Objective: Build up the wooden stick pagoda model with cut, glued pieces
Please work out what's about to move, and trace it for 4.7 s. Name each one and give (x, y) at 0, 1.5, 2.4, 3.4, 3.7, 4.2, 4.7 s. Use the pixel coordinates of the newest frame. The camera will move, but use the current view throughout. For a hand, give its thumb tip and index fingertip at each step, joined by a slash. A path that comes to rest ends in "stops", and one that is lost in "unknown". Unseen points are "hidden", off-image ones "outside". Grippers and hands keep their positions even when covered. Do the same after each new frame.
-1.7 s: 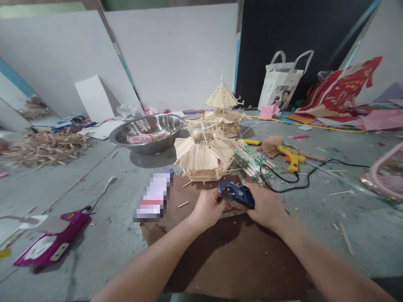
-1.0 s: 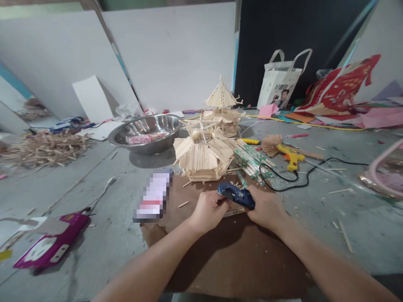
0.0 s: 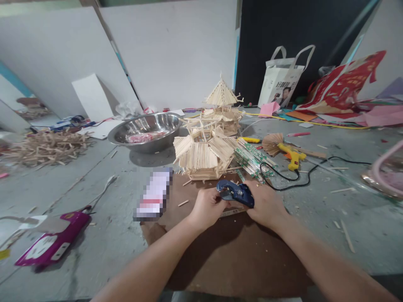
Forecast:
blue hand cutter: (238, 192) (237, 193) (244, 181) (268, 179) (244, 188) (239, 193) (239, 194)
left hand: (222, 200)/(229, 206) (224, 200)/(231, 205) (232, 193)/(232, 197) (231, 191)/(230, 198) (227, 196)/(232, 200) (220, 203)/(230, 209) (224, 202)/(231, 209)
right hand: (248, 203)/(242, 186) (248, 202)/(243, 189) (255, 190)/(253, 170) (264, 191)/(252, 176) (254, 197)/(248, 172) (251, 202)/(243, 182) (251, 204)/(242, 186)

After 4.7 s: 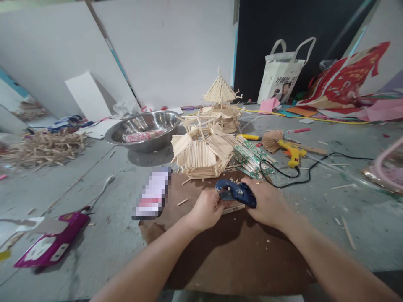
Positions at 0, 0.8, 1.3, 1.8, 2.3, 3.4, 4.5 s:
blue hand cutter: (238, 192) (238, 192) (239, 193) (238, 191) (237, 190) (249, 177) (249, 179)
short wooden stick piece: hidden hidden hidden hidden (225, 193) (229, 189) (189, 217)
left hand: (223, 201)/(230, 208) (223, 200)/(232, 207) (223, 199)/(231, 206) (230, 196)/(231, 202) (231, 195)/(231, 202) (236, 196)/(232, 203) (180, 187)/(181, 187)
right hand: (251, 202)/(241, 184) (251, 204)/(240, 185) (250, 203)/(242, 189) (250, 199)/(245, 191) (252, 198)/(249, 193) (254, 187)/(253, 168) (253, 189)/(250, 171)

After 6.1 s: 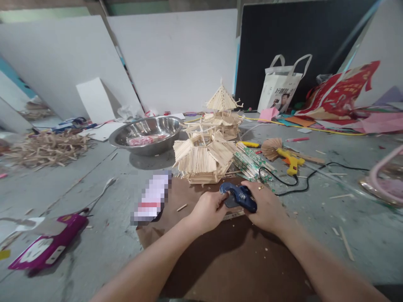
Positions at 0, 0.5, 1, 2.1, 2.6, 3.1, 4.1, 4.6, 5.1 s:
blue hand cutter: (240, 196) (240, 197) (240, 198) (243, 191) (239, 195) (240, 196) (251, 185) stops
short wooden stick piece: hidden hidden hidden (228, 193) hidden hidden (189, 224) stops
left hand: (224, 204)/(229, 210) (226, 207)/(228, 211) (228, 207)/(228, 213) (230, 199)/(229, 210) (226, 203)/(229, 214) (228, 204)/(229, 215) (187, 211)/(181, 212) (175, 179)/(173, 181) (182, 175)/(180, 169)
right hand: (248, 205)/(242, 184) (249, 206)/(242, 188) (249, 207)/(243, 191) (252, 200)/(248, 184) (248, 204)/(244, 189) (248, 204)/(246, 195) (254, 195)/(255, 182) stops

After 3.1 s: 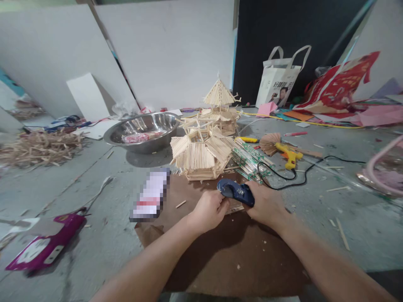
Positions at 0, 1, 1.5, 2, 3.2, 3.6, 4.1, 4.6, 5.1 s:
blue hand cutter: (238, 191) (249, 181) (251, 179) (251, 178) (251, 180) (251, 181) (252, 181) (255, 177) (256, 176)
short wooden stick piece: hidden hidden hidden hidden (170, 177) (179, 209) (180, 207) stops
left hand: (226, 200)/(228, 210) (185, 207)/(179, 209) (172, 176)/(171, 178) (180, 172)/(178, 167) (167, 171)/(163, 172) (178, 205)/(183, 200) (178, 204)/(184, 200) (179, 201)/(180, 203) (242, 199)/(234, 200)
right hand: (246, 199)/(244, 191) (252, 190)/(253, 177) (253, 189)/(254, 176) (253, 188)/(254, 176) (252, 190)/(253, 176) (252, 191)/(253, 178) (252, 190)/(253, 177) (255, 187)/(256, 174) (255, 185)/(256, 172)

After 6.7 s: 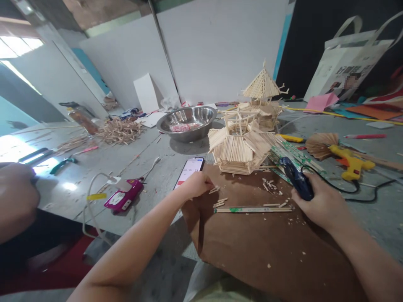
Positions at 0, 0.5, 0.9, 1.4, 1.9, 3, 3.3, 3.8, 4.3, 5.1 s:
blue hand cutter: (297, 179) (298, 179) (297, 180) (297, 179) (296, 179) (303, 173) (302, 173) (303, 172) (302, 174) (286, 184)
left hand: (211, 186)/(211, 192) (214, 190)/(218, 191) (217, 184)/(219, 187) (222, 180)/(225, 183) (245, 177)/(244, 180) (264, 207)/(273, 209) (271, 200)/(271, 201) (263, 200)/(270, 196) (240, 184)/(236, 187) (216, 196)/(216, 196)
right hand: (293, 189)/(297, 176) (293, 188)/(297, 176) (293, 189)/(297, 177) (293, 189)/(297, 175) (292, 189)/(296, 176) (299, 184)/(302, 170) (298, 184)/(301, 170) (300, 183)/(303, 168) (297, 185)/(301, 169) (288, 191)/(289, 174)

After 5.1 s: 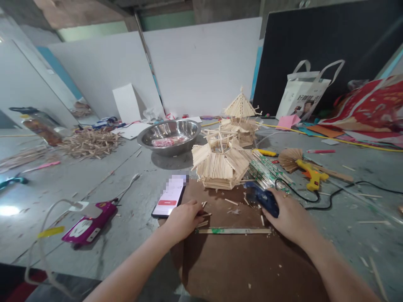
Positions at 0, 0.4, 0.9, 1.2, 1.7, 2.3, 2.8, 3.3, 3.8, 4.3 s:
blue hand cutter: (264, 200) (256, 206) (255, 209) stops
left hand: (201, 216)/(201, 216) (199, 213)/(200, 217) (198, 209)/(201, 212) (201, 215)/(203, 217) (200, 217)/(201, 217) (214, 211)/(218, 213) (239, 193)/(241, 197) (210, 188)/(211, 191) (197, 209)/(199, 211) (195, 220)/(199, 225)
right hand: (267, 207)/(267, 190) (259, 216)/(260, 196) (257, 221)/(259, 197) (256, 220)/(259, 197) (256, 221)/(259, 198) (241, 213)/(235, 205) (244, 193)/(241, 200) (243, 194)/(242, 198) (209, 204)/(205, 204) (212, 211)/(212, 214)

